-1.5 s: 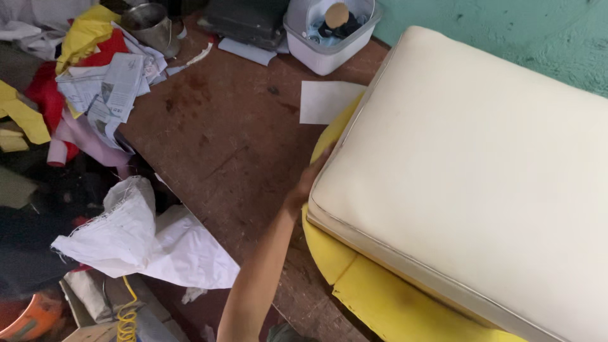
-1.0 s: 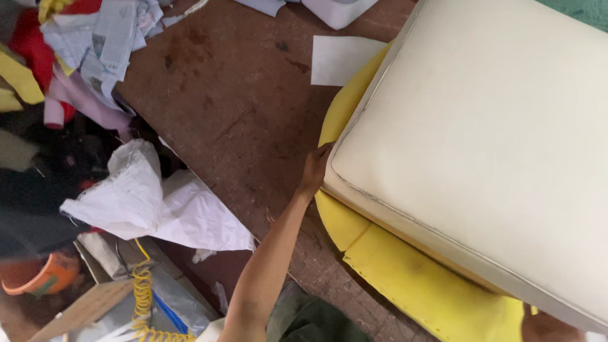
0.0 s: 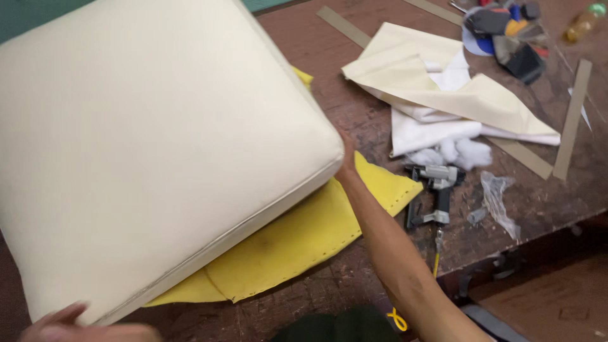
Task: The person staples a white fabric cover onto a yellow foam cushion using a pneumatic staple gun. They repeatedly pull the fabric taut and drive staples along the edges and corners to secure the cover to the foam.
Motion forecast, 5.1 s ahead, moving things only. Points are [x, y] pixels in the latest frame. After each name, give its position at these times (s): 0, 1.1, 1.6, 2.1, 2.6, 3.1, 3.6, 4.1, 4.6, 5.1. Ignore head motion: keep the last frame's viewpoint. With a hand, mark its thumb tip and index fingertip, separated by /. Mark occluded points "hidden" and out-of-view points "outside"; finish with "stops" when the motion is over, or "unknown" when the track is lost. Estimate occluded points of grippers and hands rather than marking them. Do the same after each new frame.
cream upholstered cushion: [157, 147] [201, 121] [196, 107] [167, 115] [156, 115] [194, 109] [177, 105] [183, 102] [192, 100] [193, 96]
gray pneumatic staple gun: [437, 188] [437, 188] [437, 188] [437, 188] [436, 190] [425, 229] [347, 218] [336, 218] stops
left hand: [8, 319]/[19, 309] [321, 187]/[334, 137] [335, 172]/[338, 144] [324, 158]/[311, 155] [317, 169]/[311, 166] [313, 181]/[310, 175] stops
right hand: [334, 124]/[320, 121] [413, 188]/[430, 174] [320, 183]/[324, 156] [412, 197]/[433, 184] [428, 199]/[443, 194] [415, 245]/[421, 226] [346, 229]/[350, 199] [335, 226]/[342, 200] stops

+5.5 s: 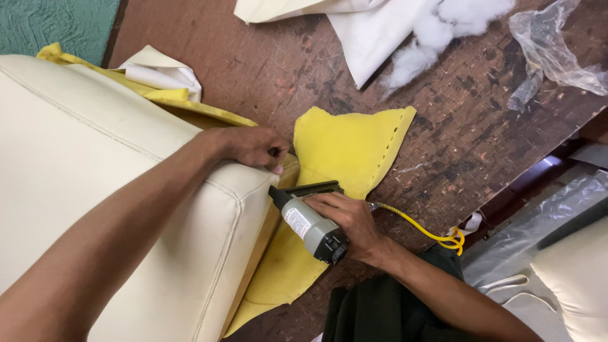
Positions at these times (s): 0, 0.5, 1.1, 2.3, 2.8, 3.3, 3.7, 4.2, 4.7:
cream upholstered cushion: [114, 185] [111, 182] [106, 181] [108, 186] [118, 181] [124, 253] [138, 236] [144, 256] [137, 263]
gray pneumatic staple gun: [310, 223] [314, 224] [321, 228] [310, 246] [307, 242] [290, 245] [304, 212] [301, 224] [296, 245]
left hand: [280, 173]/[271, 164] [277, 171]/[270, 162] [277, 170]/[268, 161] [276, 169]/[269, 159] [274, 164]/[270, 155] [284, 229]/[295, 230] [271, 204]/[265, 203] [271, 206]/[262, 207] [263, 205]/[270, 203]
right hand: [311, 232]/[305, 199] [310, 230]/[303, 197] [317, 229]/[309, 198] [307, 244]/[295, 213] [304, 240]/[295, 210] [312, 222]/[304, 203] [321, 193]/[321, 179] [320, 206]/[321, 191] [316, 222]/[303, 202]

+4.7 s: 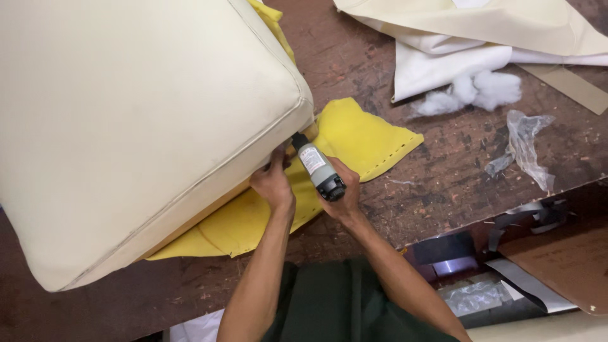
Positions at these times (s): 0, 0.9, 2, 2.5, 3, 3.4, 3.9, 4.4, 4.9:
cream upholstered cushion: [143, 123] [139, 123] [141, 127] [140, 126] [145, 136] [149, 139] stops
gray pneumatic staple gun: [318, 168] [315, 172] [302, 178] [295, 189] [288, 191] [284, 192] [277, 206] [266, 208] [264, 211]
left hand: [278, 146]/[281, 150] [277, 143]/[281, 149] [275, 154]/[274, 148] [260, 164]/[260, 158] [261, 162]/[263, 158] [260, 165]/[262, 158] [246, 179]/[245, 178] [245, 180]/[246, 176] [240, 181]/[239, 173]
right hand: [318, 180]/[319, 156] [316, 186]/[317, 162] [304, 190]/[302, 163] [299, 200]/[295, 173] [290, 200]/[288, 173] [286, 200]/[285, 174] [280, 217]/[279, 196] [267, 214]/[269, 190] [265, 218]/[266, 194]

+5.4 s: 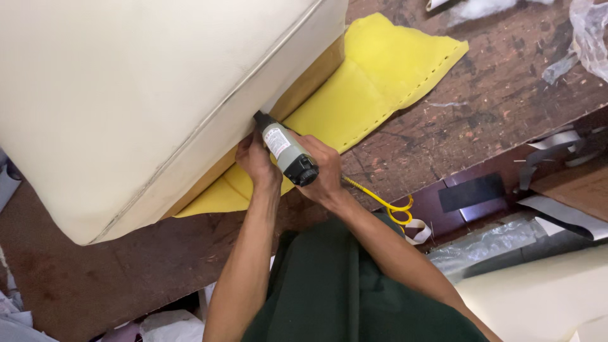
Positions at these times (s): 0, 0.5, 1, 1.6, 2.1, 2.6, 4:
cream upholstered cushion: [157, 90] [153, 87] [148, 80] [154, 96] [161, 101] [147, 99] [149, 94]
gray pneumatic staple gun: [286, 150] [283, 148] [284, 149] [271, 165] [267, 165] [266, 178] [257, 178]
left hand: [257, 126]/[258, 122] [258, 125]/[259, 120] [252, 126]/[253, 118] [245, 137]/[247, 130] [245, 140]/[249, 132] [235, 147]/[241, 138] [236, 149]/[239, 141]
right hand: [289, 159]/[287, 129] [284, 160]/[284, 128] [288, 161]/[284, 132] [271, 174]/[269, 147] [269, 175]/[269, 145] [269, 188]/[265, 162] [259, 186]/[254, 161]

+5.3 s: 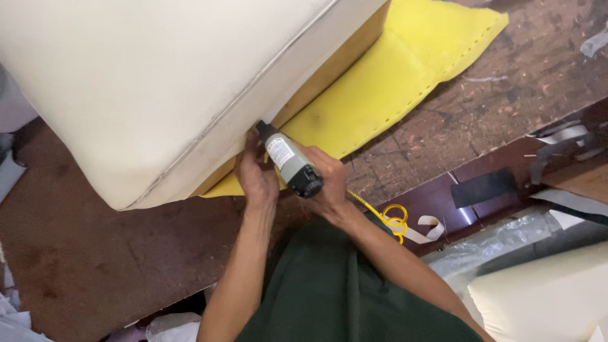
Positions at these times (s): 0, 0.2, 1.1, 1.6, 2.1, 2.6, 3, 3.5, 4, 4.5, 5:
cream upholstered cushion: [181, 74] [177, 80] [179, 98] [177, 95] [179, 108] [179, 108] [177, 114] [178, 118] [177, 124] [185, 122] [187, 128]
gray pneumatic staple gun: [290, 161] [284, 169] [278, 168] [278, 171] [267, 179] [266, 177] [259, 191] [258, 191] [255, 194] [254, 191] [251, 203]
left hand: [251, 139]/[253, 131] [248, 143]/[249, 135] [251, 145]/[254, 141] [242, 148]/[245, 142] [240, 156]/[242, 150] [240, 157]/[240, 149] [236, 160]/[237, 154] [237, 161]/[239, 154] [237, 162]/[241, 154] [240, 159]/[244, 155] [218, 179]/[221, 177]
right hand: [292, 171]/[291, 141] [285, 176]/[283, 148] [276, 177]/[278, 148] [280, 179]/[278, 153] [267, 187]/[265, 163] [268, 189]/[264, 163] [264, 202]/[257, 176] [264, 204]/[256, 179] [256, 205]/[254, 185] [257, 206]/[253, 177] [258, 215]/[247, 193]

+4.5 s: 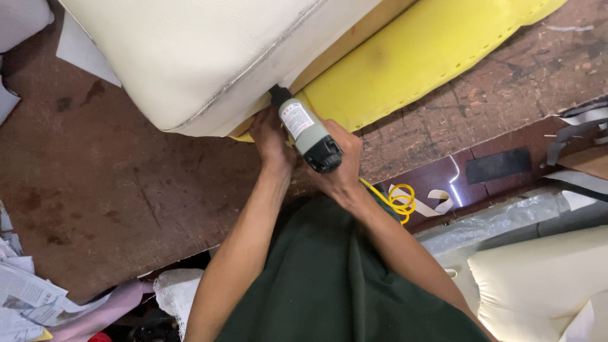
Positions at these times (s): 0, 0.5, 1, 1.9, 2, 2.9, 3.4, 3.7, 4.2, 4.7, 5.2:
cream upholstered cushion: [217, 48] [223, 53] [230, 56] [226, 55] [225, 52] [261, 22] outside outside outside outside outside
gray pneumatic staple gun: [306, 130] [301, 145] [298, 143] [291, 146] [293, 145] [410, 145] [413, 125] [432, 109] [438, 88] [428, 85] [448, 84]
left hand: [276, 101]/[280, 97] [253, 119]/[255, 118] [257, 120]/[259, 120] [258, 123]/[261, 119] [257, 122]/[260, 118] [265, 98]/[270, 110] [266, 94]/[264, 92] [266, 92]/[263, 94] [272, 84]/[270, 84] [264, 87]/[259, 85] [265, 87]/[267, 80]
right hand: [306, 149]/[308, 114] [306, 159]/[300, 131] [302, 160]/[296, 129] [290, 157]/[289, 125] [293, 160]/[288, 128] [399, 157]/[402, 149] [408, 143]/[409, 136] [428, 131]/[418, 120] [438, 112]/[438, 105] [431, 111]/[419, 101] [448, 110]/[439, 99]

